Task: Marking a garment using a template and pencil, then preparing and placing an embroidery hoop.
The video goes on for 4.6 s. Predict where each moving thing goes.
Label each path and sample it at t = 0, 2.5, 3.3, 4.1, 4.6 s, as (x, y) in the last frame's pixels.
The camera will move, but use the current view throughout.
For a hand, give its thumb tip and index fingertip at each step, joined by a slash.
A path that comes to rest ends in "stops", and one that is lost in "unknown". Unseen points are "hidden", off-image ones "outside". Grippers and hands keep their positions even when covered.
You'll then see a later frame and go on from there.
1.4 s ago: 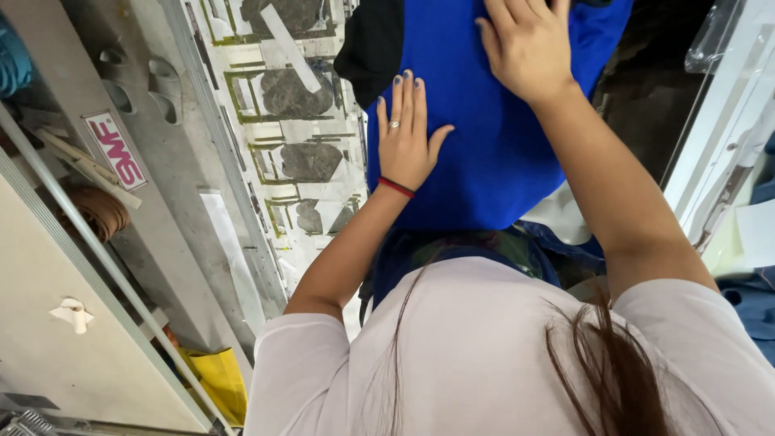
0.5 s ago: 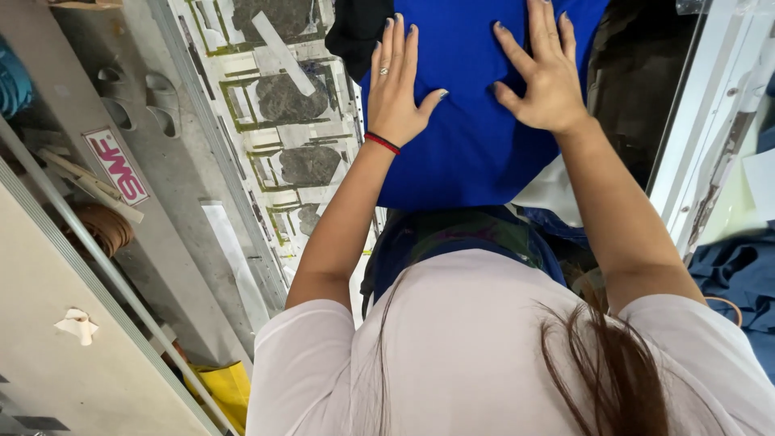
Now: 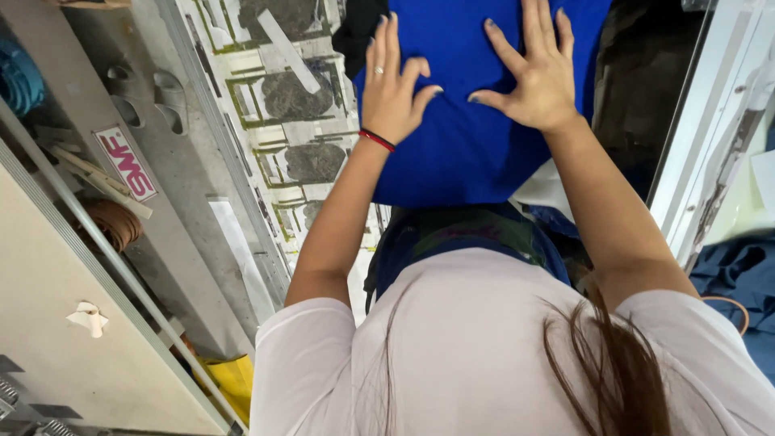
blue polo shirt with black sleeves: (472, 67) (470, 60) (461, 58) (466, 85) (468, 99)
left hand: (443, 85)/(423, 79) (442, 88)/(423, 83) (422, 91)/(409, 80) (397, 139)/(375, 122) (389, 216)/(391, 219)
right hand: (467, 94)/(486, 26) outside outside unknown

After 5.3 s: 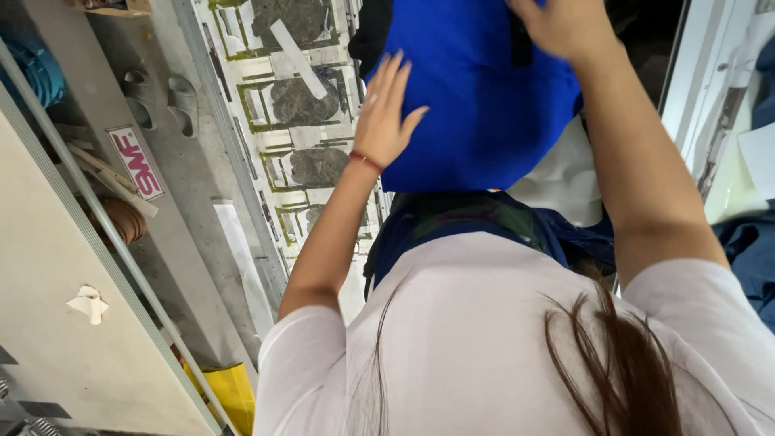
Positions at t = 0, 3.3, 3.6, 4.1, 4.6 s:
blue polo shirt with black sleeves: (470, 67) (470, 50) (467, 58) stops
left hand: (427, 103)/(411, 62) (449, 22)/outside (455, 77)/(413, 21) (444, 71)/(411, 19) (442, 72)/(412, 20)

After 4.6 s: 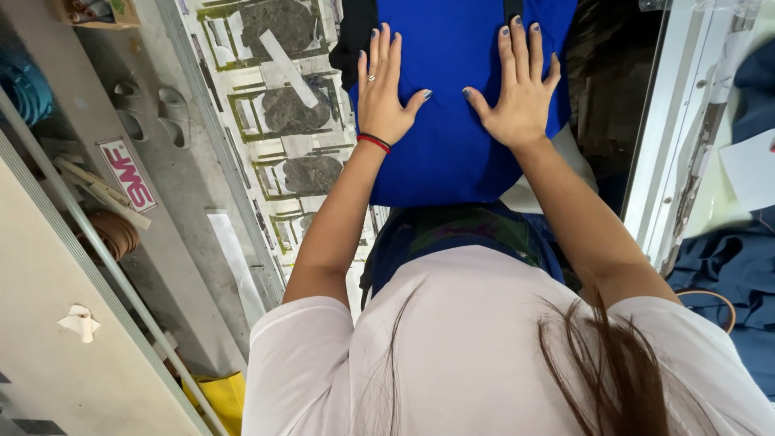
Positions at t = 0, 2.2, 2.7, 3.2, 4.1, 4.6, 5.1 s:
blue polo shirt with black sleeves: (454, 70) hidden (457, 69) (462, 83) (462, 83) (462, 83) (462, 91)
round brown embroidery hoop: (696, 319) hidden hidden hidden (703, 327) (720, 327) (656, 195)

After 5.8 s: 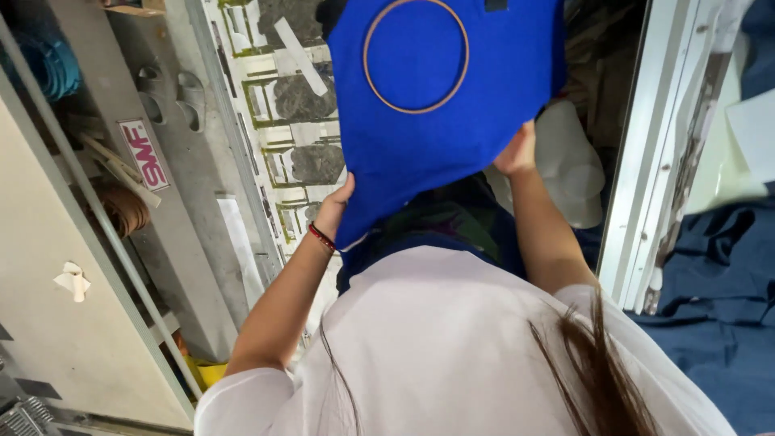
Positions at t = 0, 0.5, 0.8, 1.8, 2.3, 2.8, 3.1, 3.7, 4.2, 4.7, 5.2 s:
blue polo shirt with black sleeves: (442, 85) (438, 114) (459, 121) (451, 36) stops
round brown embroidery hoop: (415, 56) (415, 56) (415, 56) (440, 10) (441, 5) (439, 0) outside (442, 1) outside stops
left hand: (356, 170)/(381, 173) (351, 201)/(365, 193) (349, 202)/(346, 189) (417, 64)/(378, 7) (419, 52)/outside (419, 50)/outside outside outside outside outside outside
right hand: (545, 105)/(526, 108) (548, 165)/(516, 138) (557, 204)/(583, 168) outside (445, 42)/outside (451, 35)/outside outside outside outside outside outside

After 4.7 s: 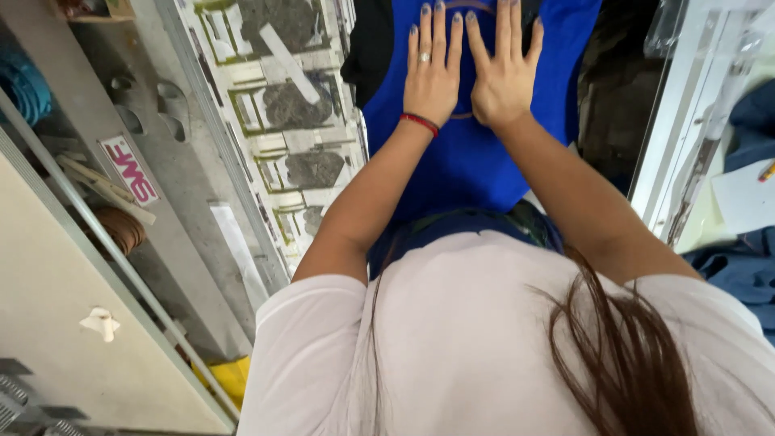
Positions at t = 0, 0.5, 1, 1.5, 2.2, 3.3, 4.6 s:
round brown embroidery hoop: (467, 61) (473, 68) (463, 79) (465, 66) (468, 58) (468, 58) hidden
left hand: (448, 52)/(458, 20) (451, 54)/(462, 20) (427, 121)/(422, 97) (418, 85)/(408, 65) (418, 138)/(407, 111) (157, 171)/(164, 158) unknown
right hand: (484, 52)/(470, 17) (482, 60)/(475, 22) (490, 126)/(481, 110) (515, 50)/(517, 37) (501, 60)/(500, 25) (417, 116)/(452, 95) unknown

